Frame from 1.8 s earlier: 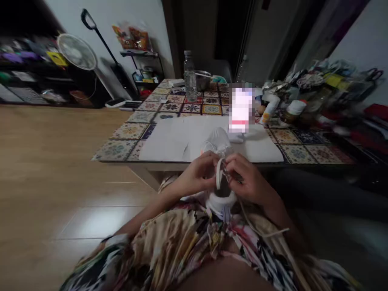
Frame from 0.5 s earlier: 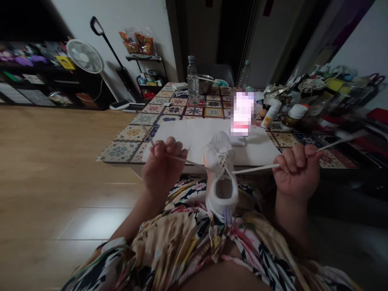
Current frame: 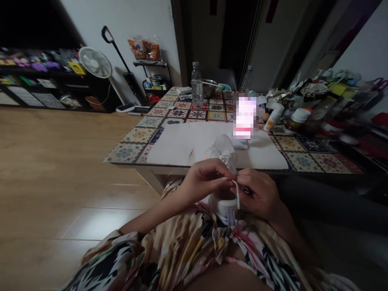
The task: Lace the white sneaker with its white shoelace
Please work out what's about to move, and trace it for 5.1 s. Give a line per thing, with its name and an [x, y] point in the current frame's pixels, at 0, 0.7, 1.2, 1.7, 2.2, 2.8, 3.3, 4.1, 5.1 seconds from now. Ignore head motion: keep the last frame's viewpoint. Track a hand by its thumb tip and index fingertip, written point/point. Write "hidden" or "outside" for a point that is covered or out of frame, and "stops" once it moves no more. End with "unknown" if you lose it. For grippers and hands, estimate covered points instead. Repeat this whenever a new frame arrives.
white shoelace: [233, 181] [228, 180] [229, 168] [227, 170] [226, 172] [230, 166] [229, 166] [229, 168] [225, 170]
left hand: [239, 185]/[233, 183] [232, 186]/[230, 188] [216, 159]/[210, 164] [198, 156]/[198, 158] [207, 175]/[204, 178] [229, 175]/[228, 177] [234, 174]/[226, 172] [230, 171]/[226, 170] [223, 162]/[219, 159]
right hand: [233, 191]/[230, 191] [235, 188]/[232, 188] [265, 174]/[262, 179] [265, 171]/[264, 185] [244, 175]/[240, 177] [233, 169]/[231, 170] [230, 172]/[232, 174] [229, 174]/[228, 173] [228, 190]/[230, 195]

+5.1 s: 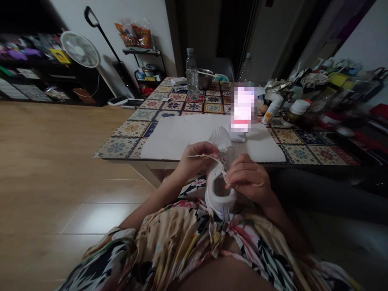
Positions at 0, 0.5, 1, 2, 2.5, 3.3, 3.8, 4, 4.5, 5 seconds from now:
white shoelace: [221, 165] [224, 167] [226, 169] [230, 168] [234, 179] [228, 170] [228, 171] [225, 161] [223, 164] [223, 165]
left hand: [220, 156]/[216, 154] [222, 180]/[222, 169] [224, 178]/[222, 175] [231, 183]/[227, 177] [236, 188]/[230, 189] [227, 171]/[223, 175] [229, 175]/[221, 176] [198, 147]/[193, 151] [198, 154]/[199, 163] [204, 176]/[203, 178]
right hand: [224, 186]/[226, 190] [234, 197]/[234, 204] [233, 172]/[227, 174] [233, 179]/[228, 180] [246, 174]/[245, 184] [228, 181]/[227, 180] [233, 186]/[231, 188] [280, 171]/[272, 174] [252, 173]/[253, 182] [241, 178]/[241, 182]

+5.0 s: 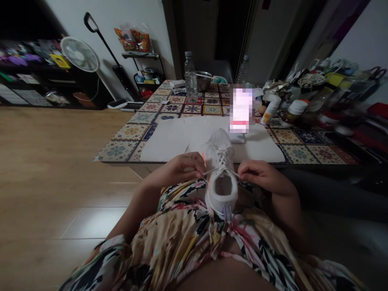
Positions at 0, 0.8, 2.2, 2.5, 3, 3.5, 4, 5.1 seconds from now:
left hand: [204, 177]/[203, 180] [201, 171]/[196, 179] [223, 170]/[220, 174] [229, 166]/[224, 160] [230, 171]/[222, 169] [229, 170]/[221, 169] [231, 170]/[220, 168] [227, 167]/[221, 170]
right hand: [240, 179]/[241, 183] [232, 165]/[232, 164] [229, 163]/[227, 161] [228, 165]/[231, 166] [231, 163]/[230, 165] [226, 185]/[228, 180] [221, 184]/[218, 187] [230, 179]/[221, 177]

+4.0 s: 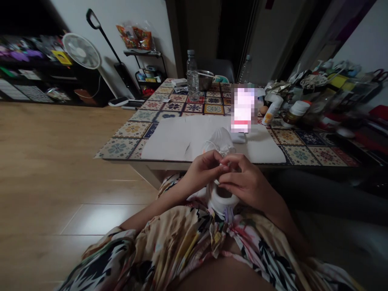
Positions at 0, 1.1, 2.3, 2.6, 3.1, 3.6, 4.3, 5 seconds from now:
left hand: [233, 170]/[222, 168] [229, 167]/[222, 169] [228, 173]/[222, 172] [227, 169]/[224, 166] [226, 168]/[226, 166] [227, 167]/[223, 164] [220, 159]/[217, 153] [220, 173]/[218, 170]
right hand: [222, 183]/[219, 186] [231, 179]/[222, 177] [229, 169]/[228, 171] [228, 168]/[227, 162] [230, 167]/[226, 166] [227, 172]/[228, 168] [231, 189]/[234, 191] [226, 169]/[227, 170]

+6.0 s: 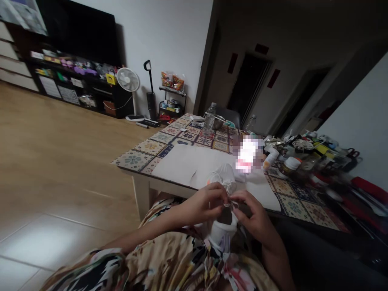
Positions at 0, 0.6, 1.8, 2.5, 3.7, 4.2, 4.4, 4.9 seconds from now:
left hand: [224, 209]/[228, 208] [217, 224]/[210, 227] [236, 216]/[230, 216] [236, 205]/[226, 207] [213, 197]/[207, 201] [224, 187]/[219, 192] [224, 188]/[218, 192] [237, 200]/[231, 197]
right hand: [234, 208]/[229, 202] [246, 196]/[237, 200] [240, 211]/[237, 222] [234, 214]/[231, 209] [239, 209]/[238, 212] [252, 198]/[248, 203] [246, 193]/[242, 196] [231, 202]/[233, 200]

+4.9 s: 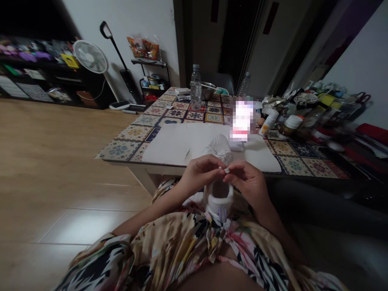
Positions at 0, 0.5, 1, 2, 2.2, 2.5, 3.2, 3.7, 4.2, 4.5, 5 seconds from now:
white shoelace: [226, 169] [223, 165] [223, 169] [222, 170] [223, 173] [224, 184] [226, 168] [225, 178] [231, 179] [224, 173] [223, 172]
left hand: [230, 173]/[224, 170] [225, 170]/[221, 170] [226, 166]/[219, 170] [214, 162]/[212, 161] [220, 183]/[219, 174] [219, 179]/[220, 175] [178, 156]/[173, 168] [231, 184]/[227, 179] [233, 185]/[227, 186] [227, 176]/[224, 180] [228, 173]/[219, 175]
right hand: [225, 176]/[227, 173] [224, 170]/[223, 165] [221, 173]/[223, 172] [225, 181]/[228, 180] [228, 179]/[227, 183] [264, 232]/[251, 233] [288, 175]/[277, 183] [229, 185]/[222, 184] [237, 179]/[231, 185] [232, 177]/[227, 176] [231, 179]/[224, 175]

